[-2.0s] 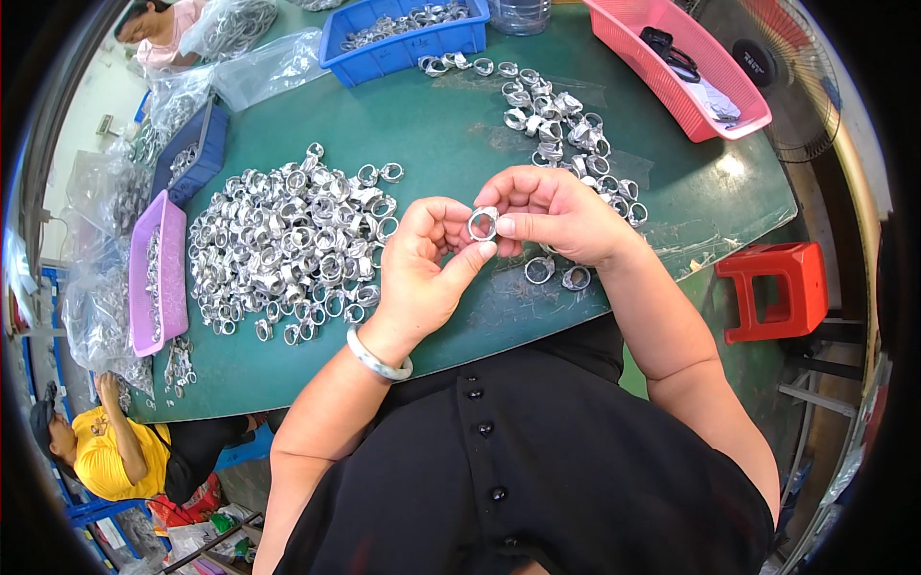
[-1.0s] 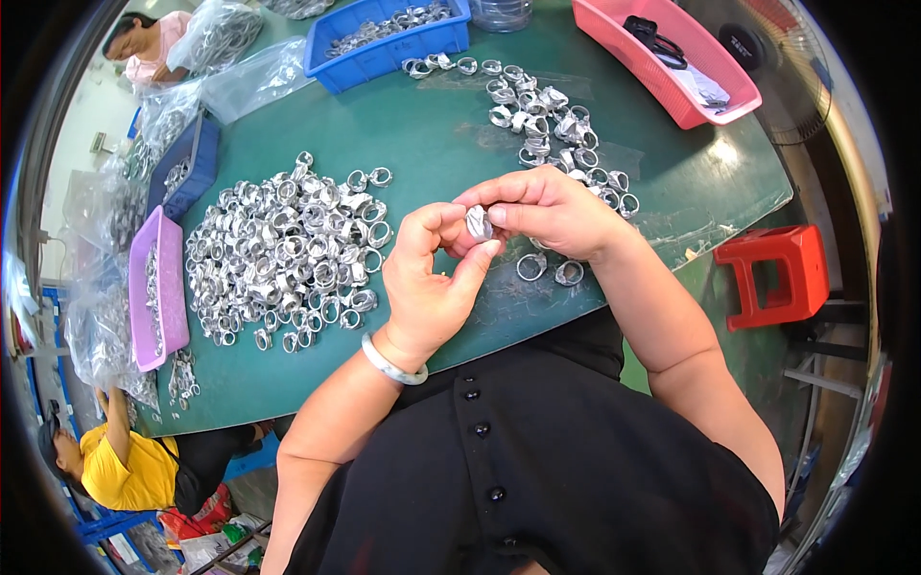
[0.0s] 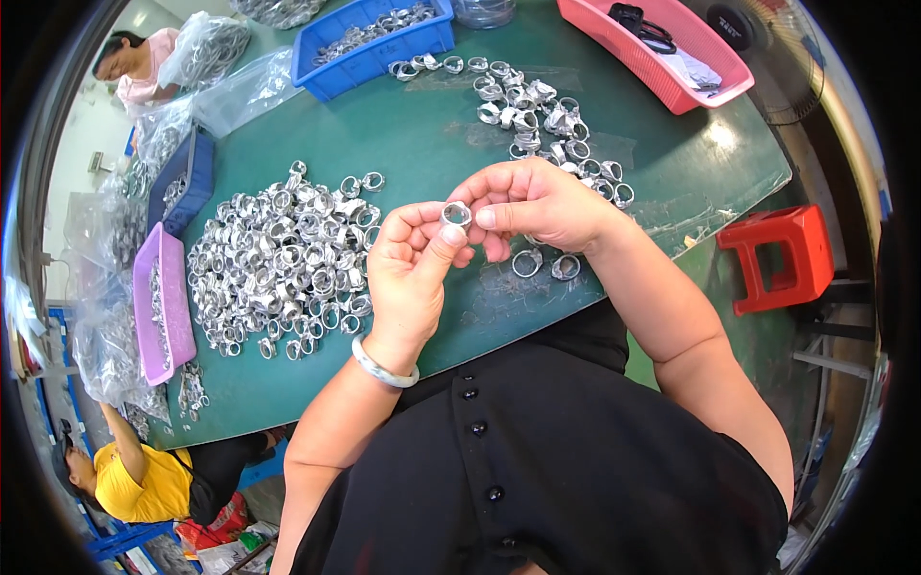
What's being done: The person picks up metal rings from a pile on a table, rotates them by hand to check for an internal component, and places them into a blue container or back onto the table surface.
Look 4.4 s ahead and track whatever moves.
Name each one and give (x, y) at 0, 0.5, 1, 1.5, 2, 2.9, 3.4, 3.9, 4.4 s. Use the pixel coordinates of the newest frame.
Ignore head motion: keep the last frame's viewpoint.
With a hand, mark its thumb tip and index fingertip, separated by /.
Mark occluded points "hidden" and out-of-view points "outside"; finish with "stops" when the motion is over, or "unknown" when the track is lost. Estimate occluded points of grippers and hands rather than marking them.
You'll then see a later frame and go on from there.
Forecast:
silver metal ring: (456, 216) (462, 219) (463, 220) (461, 221) (454, 225) (460, 233) (467, 238) (471, 241) (462, 229)
left hand: (457, 228)/(446, 206) (441, 219)/(455, 215) (437, 221)/(457, 214) (458, 235)/(457, 212) (460, 238)/(446, 216) (465, 241)/(455, 226) (467, 242)/(464, 230) (471, 240)/(472, 235) (467, 243)/(461, 222)
right hand: (477, 212)/(455, 209) (477, 207)/(468, 211) (477, 208)/(470, 211) (478, 208)/(469, 213) (476, 223)/(473, 222) (483, 227)/(480, 227) (489, 234)/(486, 235) (491, 234)/(488, 244) (481, 229)/(479, 231)

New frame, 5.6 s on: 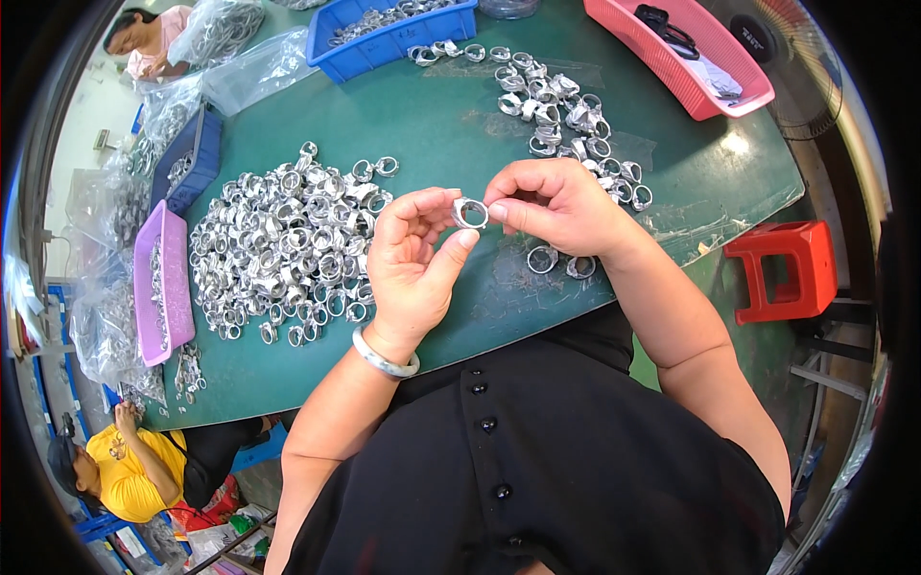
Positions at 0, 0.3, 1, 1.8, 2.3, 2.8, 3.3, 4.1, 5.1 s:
silver metal ring: (471, 214) (471, 215) (473, 213) (470, 214) (466, 211) (464, 209) (470, 215) (460, 222) (416, 224)
left hand: (469, 239)/(437, 194) (475, 241)/(442, 194) (475, 236)/(443, 175) (468, 235)/(440, 175) (468, 234)/(435, 172) (469, 235)/(429, 168) (477, 233)/(442, 172) (468, 229)/(413, 150) (424, 231)/(383, 170)
right hand: (493, 212)/(488, 212) (497, 214)/(488, 213) (495, 212)/(481, 210) (493, 227)/(486, 204) (488, 224)/(484, 196) (488, 219)/(482, 195) (490, 227)/(467, 211) (490, 221)/(471, 214) (493, 218)/(474, 208)

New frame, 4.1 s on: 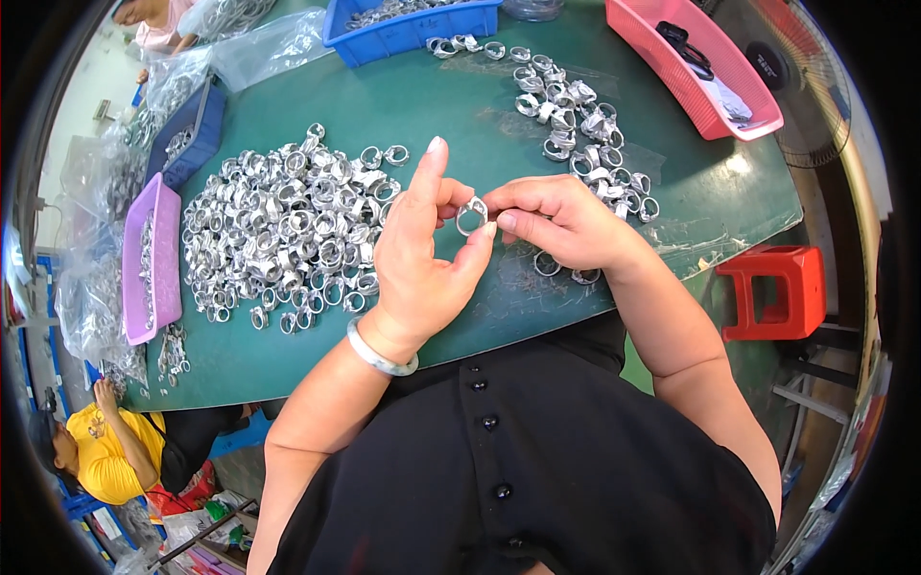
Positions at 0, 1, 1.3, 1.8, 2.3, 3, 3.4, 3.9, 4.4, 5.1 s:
silver metal ring: (472, 217) (426, 215) (321, 199) hidden hidden hidden hidden hidden hidden hidden
silver metal ring: hidden hidden hidden (527, 114) (444, 189) (455, 200) (461, 205) (440, 211) (432, 218) (421, 175)
left hand: (478, 225)/(435, 139) (432, 224)/(399, 157) (322, 202)/(307, 173) (438, 184)/(430, 155) (459, 209)/(451, 201) (463, 224)/(453, 186) (465, 229)/(466, 190) (414, 214)/(477, 203) (404, 222)/(472, 213) (402, 185)/(429, 182)
right hand: (501, 219)/(482, 210) (505, 217)/(486, 205) (547, 138)/(536, 123) (533, 111)/(537, 106) (458, 187)/(449, 176) (479, 212)/(465, 175) (476, 218)/(462, 177) (477, 226)/(462, 187) (478, 234)/(460, 201) (523, 170)/(504, 138)

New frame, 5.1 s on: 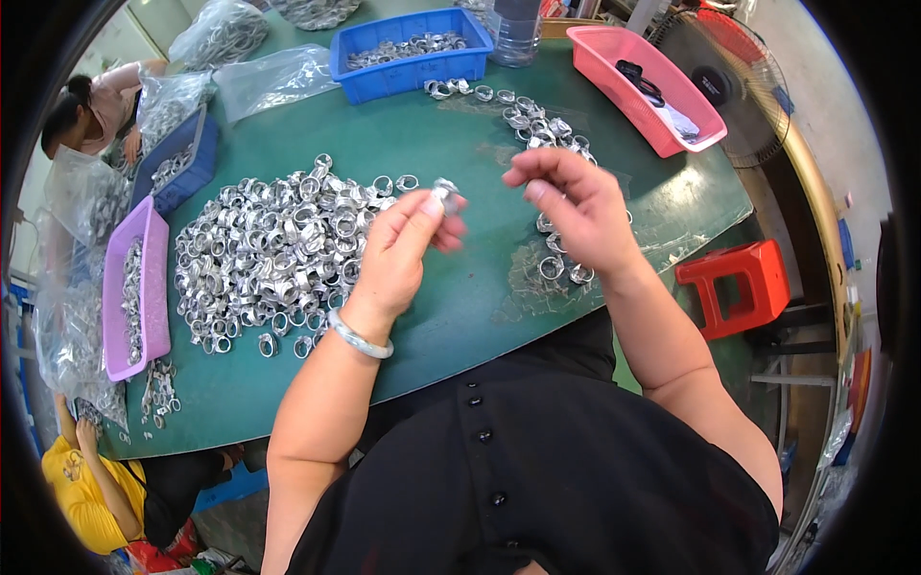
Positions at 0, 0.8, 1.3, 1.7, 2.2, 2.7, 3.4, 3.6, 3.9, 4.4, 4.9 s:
silver metal ring: hidden hidden (519, 162) (419, 211) (421, 213) (439, 209) (452, 214) (451, 212) (448, 214) (450, 221) (437, 209)
left hand: (429, 203)/(450, 202) (369, 207)/(367, 190) (409, 206)/(406, 188) (404, 212)/(411, 190) (375, 206)/(391, 184) (446, 224)/(434, 192) (462, 231)/(453, 192) (457, 232)/(449, 190) (461, 232)/(451, 196) (460, 229)/(448, 201) (441, 221)/(425, 199)
right hand: (531, 189)/(515, 163) (553, 182)/(552, 170) (542, 172)/(538, 156) (498, 202)/(485, 178) (433, 222)/(427, 199) (444, 203)/(449, 205) (472, 212)/(459, 197) (475, 214)/(463, 197) (478, 217)/(472, 201) (480, 216)/(472, 198) (544, 166)/(538, 155)

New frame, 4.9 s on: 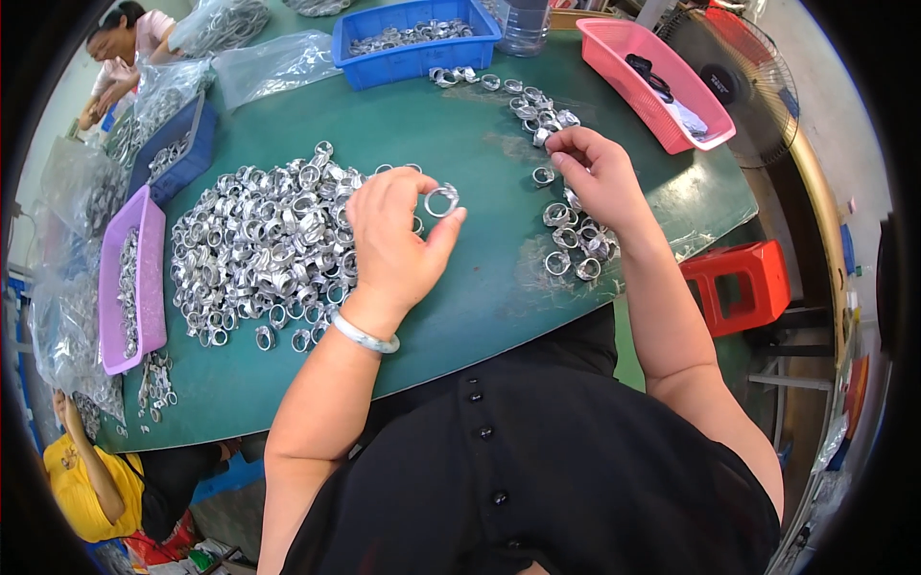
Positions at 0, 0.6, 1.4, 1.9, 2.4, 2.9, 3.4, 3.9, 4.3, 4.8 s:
silver metal ring: (543, 175) (537, 172) (490, 201) (479, 216) (483, 220) (477, 220) (472, 216) (418, 209) hidden hidden
silver metal ring: (555, 214) (555, 214) (555, 214) (555, 214) (555, 214) (555, 214) (555, 214) (552, 212) (516, 219) (486, 222)
left hand: (445, 212)/(429, 189) (391, 203)/(383, 176) (451, 216)/(454, 193) (475, 230)/(463, 196) (483, 243)/(470, 209) (476, 240)/(465, 210) (471, 233)/(458, 206) (416, 219)/(408, 192) (464, 232)/(465, 193) (480, 242)/(476, 209)
right hand: (552, 158)/(545, 147) (541, 186)/(532, 162) (509, 204)/(470, 184) (488, 230)/(464, 184) (497, 235)/(478, 170) (504, 231)/(485, 169) (558, 241)/(549, 215) (568, 222)/(558, 207) (526, 204)/(521, 213) (508, 204)/(491, 218)

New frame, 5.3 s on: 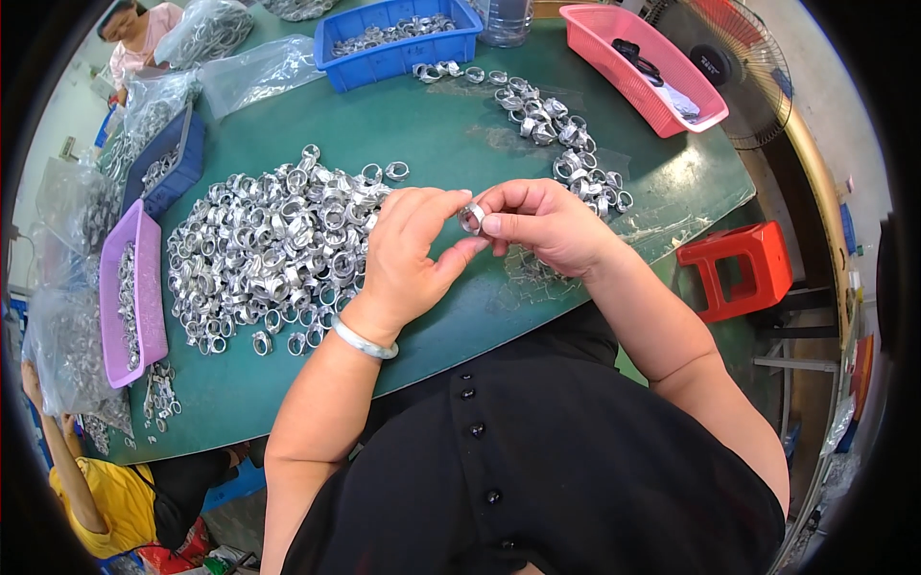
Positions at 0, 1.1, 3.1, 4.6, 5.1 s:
silver metal ring: hidden hidden (504, 222) (483, 234) (477, 231)
left hand: (470, 239)/(466, 200) (462, 236)/(456, 199) (461, 229)/(458, 202) (481, 256)/(465, 225) (475, 250)/(459, 223)
right hand: (484, 220)/(473, 218) (498, 214)/(486, 185) (525, 217)/(494, 223) (504, 248)/(490, 198) (545, 227)/(539, 197)

